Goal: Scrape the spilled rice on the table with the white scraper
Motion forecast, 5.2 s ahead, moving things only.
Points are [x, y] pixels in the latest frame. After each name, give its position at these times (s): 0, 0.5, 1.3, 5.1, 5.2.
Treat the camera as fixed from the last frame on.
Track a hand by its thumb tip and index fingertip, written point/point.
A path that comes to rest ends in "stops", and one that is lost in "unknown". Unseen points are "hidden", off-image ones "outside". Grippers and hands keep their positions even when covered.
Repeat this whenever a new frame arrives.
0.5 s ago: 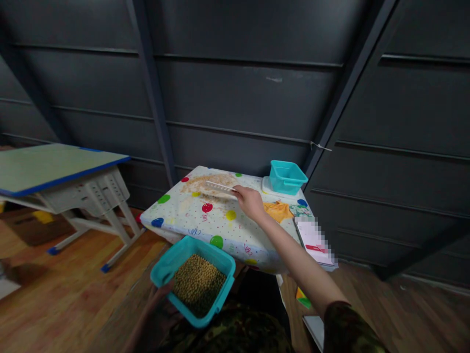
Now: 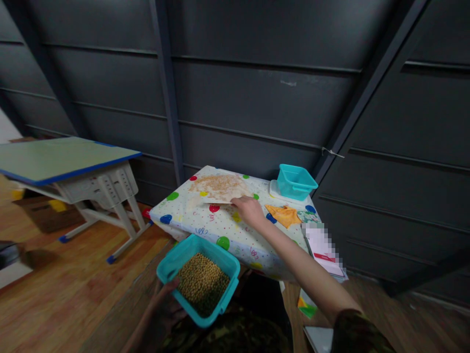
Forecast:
white slotted scraper: [219, 201] [214, 205] [229, 211] [253, 205] [263, 211]
right hand: [237, 205]/[232, 207] [234, 209]/[228, 211] [249, 214]/[241, 213] [261, 206]/[262, 204] [271, 207]/[272, 205]

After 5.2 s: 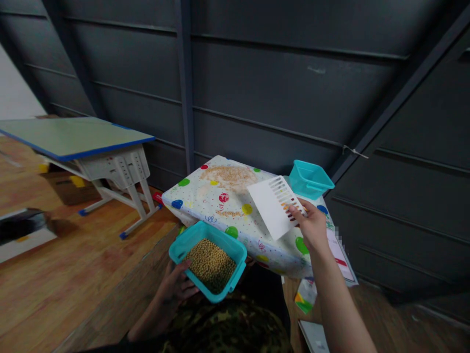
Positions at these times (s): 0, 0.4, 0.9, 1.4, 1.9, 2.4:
white slotted scraper: [275, 206] [266, 226] [254, 225] [249, 225] [248, 216] [240, 218]
small pile of rice grains: [230, 214] [230, 214] [226, 216] [221, 215] [218, 213] hidden
right hand: [285, 203]/[285, 201] [274, 219]/[277, 221] [260, 218]/[262, 216] [257, 218]/[257, 215] [253, 209]/[255, 207] [249, 211]/[249, 207]

